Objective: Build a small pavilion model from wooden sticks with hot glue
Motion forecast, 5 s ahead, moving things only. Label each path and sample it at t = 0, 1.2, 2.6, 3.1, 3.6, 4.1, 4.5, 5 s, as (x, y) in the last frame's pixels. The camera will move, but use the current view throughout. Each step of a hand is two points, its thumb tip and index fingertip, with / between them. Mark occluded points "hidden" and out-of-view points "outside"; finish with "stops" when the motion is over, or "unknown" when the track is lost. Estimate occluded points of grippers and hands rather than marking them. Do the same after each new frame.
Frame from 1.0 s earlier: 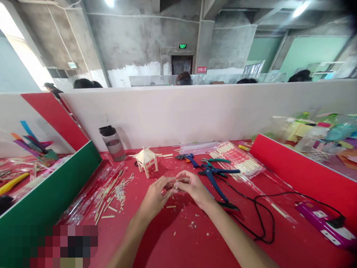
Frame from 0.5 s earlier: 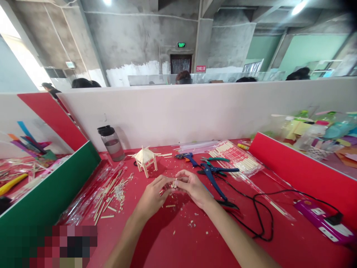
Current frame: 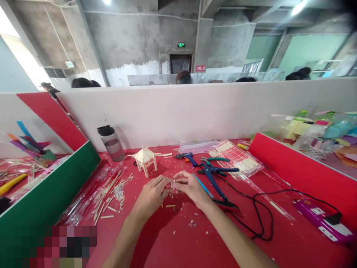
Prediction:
left hand: (170, 189)/(175, 181) (169, 189)/(173, 183) (160, 181)/(163, 175) (148, 191)/(153, 185) (167, 195)/(175, 189) (171, 188)/(172, 177) stops
right hand: (173, 185)/(175, 179) (172, 185)/(175, 181) (175, 180)/(177, 177) (178, 178)/(179, 175) (177, 177)/(179, 175) (176, 180)/(177, 177) (175, 183)/(176, 177) (174, 183)/(176, 177)

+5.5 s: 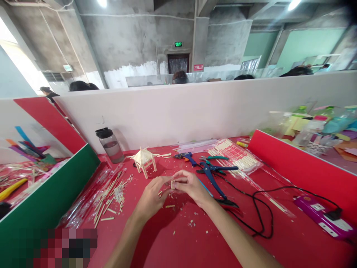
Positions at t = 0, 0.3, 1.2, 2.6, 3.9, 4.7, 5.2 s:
short wooden stick piece: (173, 185) (174, 185) (174, 185) (178, 181) (178, 194) stops
left hand: (171, 189)/(173, 180) (170, 189)/(175, 181) (171, 189)/(175, 181) (175, 195)/(180, 196) (173, 194)/(174, 190) (166, 187)/(167, 182) (152, 180)/(153, 174)
right hand: (172, 184)/(174, 179) (172, 184)/(175, 179) (172, 184)/(175, 178) (176, 179)/(179, 177) (179, 185)/(179, 188) (202, 183)/(201, 178) (193, 181)/(191, 178)

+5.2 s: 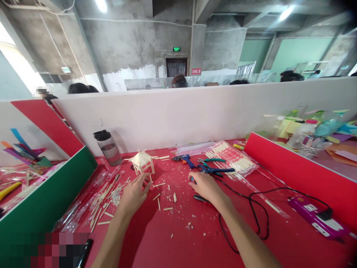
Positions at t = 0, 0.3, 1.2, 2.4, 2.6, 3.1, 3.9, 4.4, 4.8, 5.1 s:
short wooden stick piece: (175, 197) (175, 197) hidden (164, 190) (164, 190) (164, 191) (166, 195) (171, 197) (174, 199) (174, 199)
thin wooden stick: hidden hidden hidden (162, 185) (163, 186) (163, 189) (164, 192) (164, 193) (165, 184) (161, 178)
left hand: (150, 182)/(151, 177) (146, 184)/(147, 178) (147, 187)/(149, 181) (160, 188)/(163, 181) (162, 190)/(163, 183) (163, 192)/(164, 185) (164, 193)/(167, 187) (163, 192)/(165, 194) (161, 182)/(161, 185) (156, 178)/(156, 179)
right hand: (191, 183)/(189, 181) (173, 203)/(174, 202) (159, 211)/(153, 216) (163, 190)/(163, 189) (163, 189)/(163, 190) (164, 189)/(163, 190) (164, 194)/(165, 196) (165, 196)/(164, 197) (166, 190)/(168, 182) (175, 175)/(175, 175)

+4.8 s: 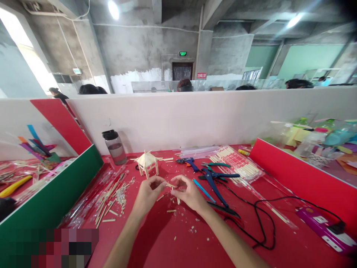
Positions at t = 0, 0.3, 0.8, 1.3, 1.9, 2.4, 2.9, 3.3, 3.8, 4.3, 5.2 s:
thin wooden stick: (170, 185) (167, 179) (172, 182) (173, 184) (172, 185) (172, 186) (173, 185) (172, 189) (173, 187) stops
left hand: (166, 183)/(166, 185) (162, 178)/(161, 179) (171, 181)/(170, 183) (170, 183)/(171, 182) (171, 183)/(171, 185) (174, 187)/(176, 187) (171, 187)/(173, 186) (171, 191)/(170, 188) (174, 187)/(175, 189) stops
right hand: (171, 191)/(173, 183) (180, 177)/(179, 177) (174, 184)/(175, 184) (175, 184)/(176, 183) (174, 185)/(174, 186) stops

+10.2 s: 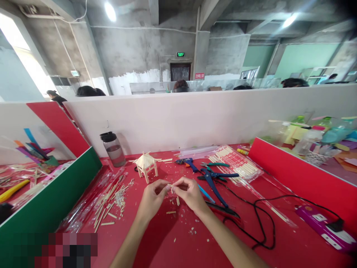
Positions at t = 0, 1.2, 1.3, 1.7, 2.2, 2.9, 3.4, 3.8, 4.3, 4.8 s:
blue marker pen: (205, 193) (205, 193) (205, 193) (205, 193) (205, 193) (205, 193) (194, 177) (194, 171) (194, 171) (193, 180)
right hand: (172, 187)/(173, 188) (172, 191)/(173, 193) (173, 191)/(173, 192) (173, 190)/(174, 190) (172, 190)/(173, 190) (197, 180)/(199, 179) (196, 178)/(194, 178) (194, 171)/(190, 174) (193, 167)/(191, 171) (184, 178)/(184, 181)

